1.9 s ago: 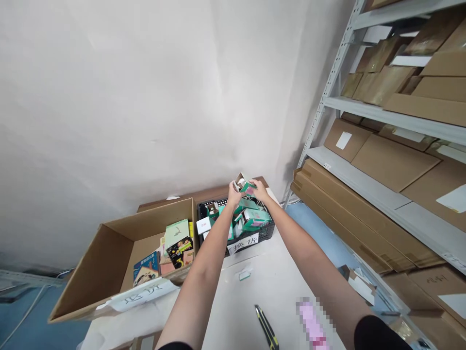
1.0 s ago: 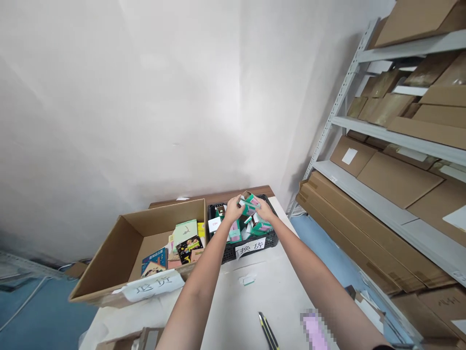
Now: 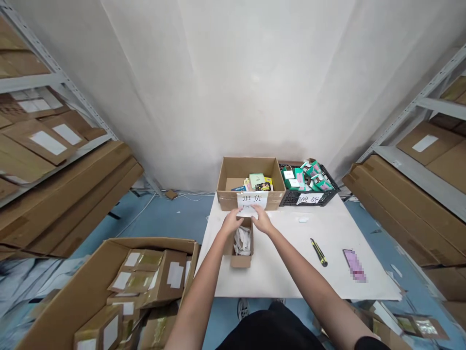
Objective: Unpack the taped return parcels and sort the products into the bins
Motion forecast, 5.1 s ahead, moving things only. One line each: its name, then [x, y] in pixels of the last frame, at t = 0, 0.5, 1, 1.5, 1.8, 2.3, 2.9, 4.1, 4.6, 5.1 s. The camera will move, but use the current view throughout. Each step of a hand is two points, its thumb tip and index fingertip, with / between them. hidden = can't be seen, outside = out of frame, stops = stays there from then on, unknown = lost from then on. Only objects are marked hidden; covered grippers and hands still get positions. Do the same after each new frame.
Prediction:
open cardboard box with white packing paper: [242, 243] [253, 241] [321, 233] outside outside outside hidden hidden hidden hidden
left hand: [242, 219]/[244, 209] [244, 261]/[247, 258] [309, 252]/[313, 248] outside outside outside [380, 271]/[384, 258] [105, 340]/[97, 327] [143, 291]/[137, 284] [142, 300]/[136, 293]
right hand: [252, 218]/[249, 206] [257, 265]/[255, 258] [323, 261]/[323, 258] outside outside outside [399, 274]/[396, 259] [132, 292]/[119, 285] [139, 278]/[126, 275] [147, 287]/[134, 285]

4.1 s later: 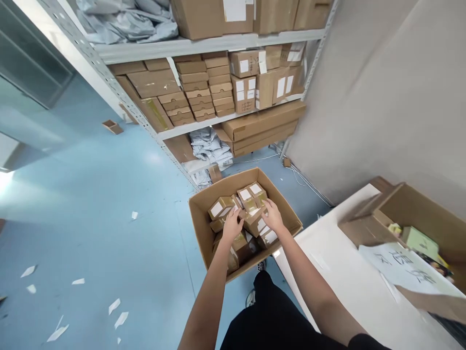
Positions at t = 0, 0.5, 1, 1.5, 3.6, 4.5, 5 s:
small taped parcel with white label: [246, 198] [246, 198] [243, 198] [242, 207] [362, 311] [384, 337] [382, 332]
black and yellow utility knife: hidden hidden hidden hidden outside outside [399, 340]
left hand: [241, 220]/[241, 209] [250, 207]/[249, 200] [244, 210]/[244, 202] [242, 214]/[241, 210] [372, 338]/[381, 305] outside/[395, 322] outside/[388, 319]
right hand: [263, 212]/[261, 200] [255, 200]/[252, 190] [250, 207]/[246, 198] [248, 207]/[244, 204] outside outside outside

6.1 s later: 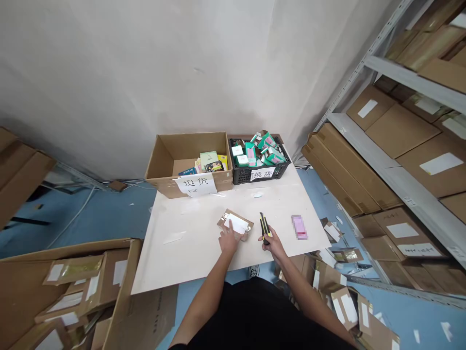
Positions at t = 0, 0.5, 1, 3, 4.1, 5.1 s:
small taped parcel with white label: [236, 225] [239, 227] [239, 226] [230, 224] [219, 228] [221, 229]
black and yellow utility knife: [265, 227] [263, 236] [257, 228] [243, 213] [242, 230] [240, 237]
left hand: [240, 234]/[229, 221] [238, 235]/[241, 220] [239, 234]/[240, 219] [227, 234]/[225, 227] stops
right hand: [263, 234]/[264, 228] [265, 239]/[265, 238] [259, 236]/[259, 227] [237, 214]/[239, 217] [242, 233]/[242, 225] [243, 242]/[242, 233]

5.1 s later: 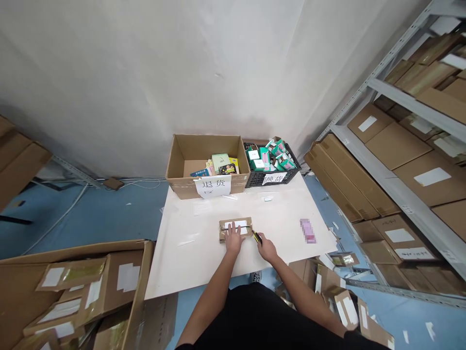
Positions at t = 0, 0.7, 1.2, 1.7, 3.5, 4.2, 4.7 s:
small taped parcel with white label: [236, 229] [247, 226] [226, 229] [231, 224] stops
black and yellow utility knife: [257, 237] [261, 223] [249, 233] [250, 230] [238, 230] [256, 228] [248, 220]
left hand: [242, 237]/[239, 225] [239, 238]/[240, 227] [218, 236]/[215, 229] [224, 236]/[219, 227] [229, 233]/[226, 216] [232, 231]/[230, 220] [225, 234]/[230, 222]
right hand: [261, 242]/[258, 234] [259, 217]/[258, 221] [248, 224]/[246, 231] [249, 225]/[245, 226] [239, 240]/[236, 228] [257, 234]/[256, 223] [251, 226]/[248, 216]

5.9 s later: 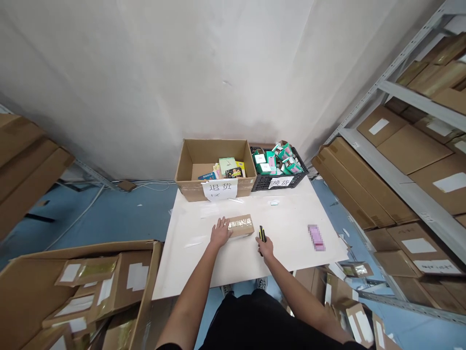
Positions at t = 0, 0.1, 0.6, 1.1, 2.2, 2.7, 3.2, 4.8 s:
black and yellow utility knife: [262, 235] [258, 236] [257, 224] hidden [263, 235] [275, 234] stops
left hand: [231, 230]/[230, 220] [228, 234]/[228, 224] [232, 244]/[236, 230] [236, 242]/[235, 231] [234, 237]/[232, 227] [229, 231]/[225, 220] [233, 234]/[225, 231] [221, 237]/[220, 235]
right hand: [258, 236]/[261, 237] [250, 233]/[254, 237] [249, 229]/[257, 225] unknown

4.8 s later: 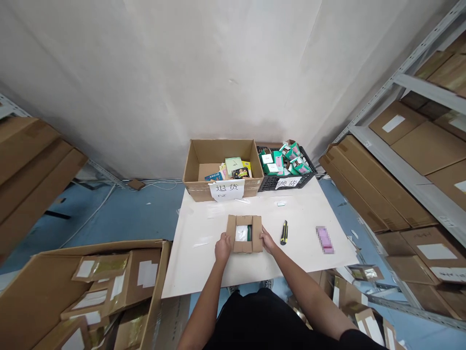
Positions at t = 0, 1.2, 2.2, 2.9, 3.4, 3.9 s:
left hand: [228, 237]/[227, 234] [243, 255]/[243, 255] [244, 255]/[244, 255] [236, 228]/[240, 214] [239, 233]/[239, 217] [239, 233]/[240, 217]
right hand: [260, 235]/[257, 223] [251, 226]/[247, 211] [238, 232]/[241, 221] [244, 230]/[242, 221] [244, 229]/[243, 223] [244, 228]/[246, 226]

